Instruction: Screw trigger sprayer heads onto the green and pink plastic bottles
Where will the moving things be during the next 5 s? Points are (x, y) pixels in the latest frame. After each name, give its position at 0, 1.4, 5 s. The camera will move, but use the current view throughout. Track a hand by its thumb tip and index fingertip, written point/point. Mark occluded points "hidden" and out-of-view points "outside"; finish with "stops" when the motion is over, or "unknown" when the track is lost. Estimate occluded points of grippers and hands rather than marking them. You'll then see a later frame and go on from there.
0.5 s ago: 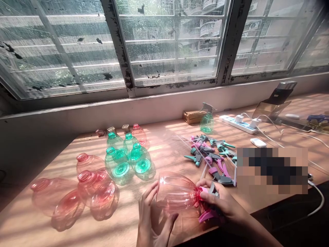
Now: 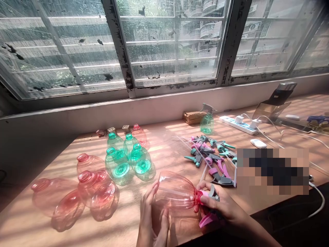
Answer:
pink plastic bottle: (176, 192) (177, 194) (189, 125)
pink and grey trigger sprayer: (210, 200) (209, 200) (191, 110)
left hand: (165, 207)/(156, 186) (168, 210)/(160, 191) unknown
right hand: (200, 196)/(198, 193) (199, 198)/(198, 193) (188, 111)/(190, 108)

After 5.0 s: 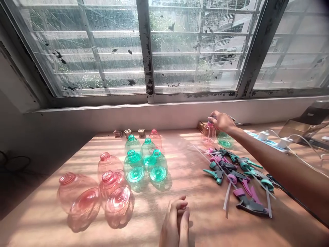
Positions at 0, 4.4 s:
green plastic bottle: (158, 168) (184, 204)
right hand: (209, 120)/(211, 117) (231, 223)/(222, 207)

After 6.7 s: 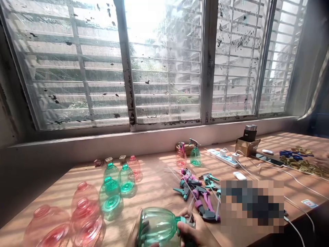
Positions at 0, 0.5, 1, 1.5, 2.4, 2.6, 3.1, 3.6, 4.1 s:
green plastic bottle: (157, 225) (158, 223) (159, 232) (160, 235) (163, 235) (164, 232) stops
teal and grey trigger sprayer: (186, 224) (188, 223) (188, 226) (190, 228) (192, 229) stops
right hand: (179, 223)/(179, 219) (179, 224)/(182, 222) (180, 227)/(184, 224) (180, 232)/(184, 227) (182, 231)/(185, 225) (183, 225)/(186, 224) stops

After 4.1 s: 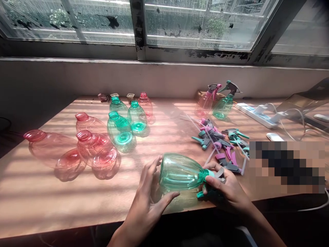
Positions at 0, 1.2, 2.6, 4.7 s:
green plastic bottle: (180, 173) (182, 180) (183, 170) (220, 110)
teal and grey trigger sprayer: (215, 178) (217, 183) (228, 164) (233, 92)
pink plastic bottle: (98, 150) (98, 150) (98, 150) (157, 170)
pink and grey trigger sprayer: (230, 165) (230, 165) hidden (263, 178)
left hand: (173, 187)/(161, 158) (171, 195)/(165, 163) (171, 193)/(154, 159) (148, 179)/(148, 161)
right hand: (205, 177)/(203, 172) (214, 171)/(203, 174) (232, 163)/(230, 155) (275, 178)/(260, 169)

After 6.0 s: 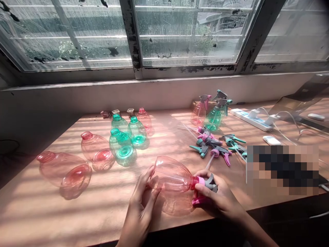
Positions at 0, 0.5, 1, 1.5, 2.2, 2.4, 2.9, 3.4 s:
pink plastic bottle: (172, 176) (175, 177) (175, 176) (173, 178) (174, 179) (172, 182) (171, 188) (173, 182)
left hand: (158, 186)/(155, 168) (163, 193)/(157, 170) (162, 193)/(156, 172) (157, 188)/(155, 174) (163, 198)/(153, 177) (158, 190)/(154, 181) (160, 197)/(151, 187) (168, 202)/(153, 172)
right hand: (196, 185)/(196, 180) (199, 181)/(199, 176) (198, 184)/(198, 177) (196, 187)/(197, 178) (195, 191)/(197, 183) (193, 194)/(195, 186) (192, 198)/(194, 188) (196, 191)/(197, 183)

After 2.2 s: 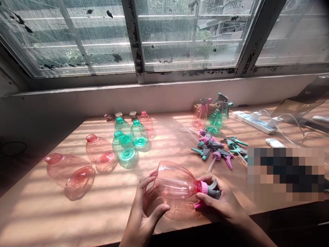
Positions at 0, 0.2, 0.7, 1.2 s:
pink plastic bottle: (175, 182) (174, 184) (172, 190) (174, 184)
left hand: (164, 200)/(155, 179) (160, 191)/(155, 183) (162, 199)/(152, 189) (169, 204)/(155, 174)
right hand: (196, 194)/(198, 186) (195, 197)/(196, 189) (193, 201)/(196, 191) (197, 194)/(199, 186)

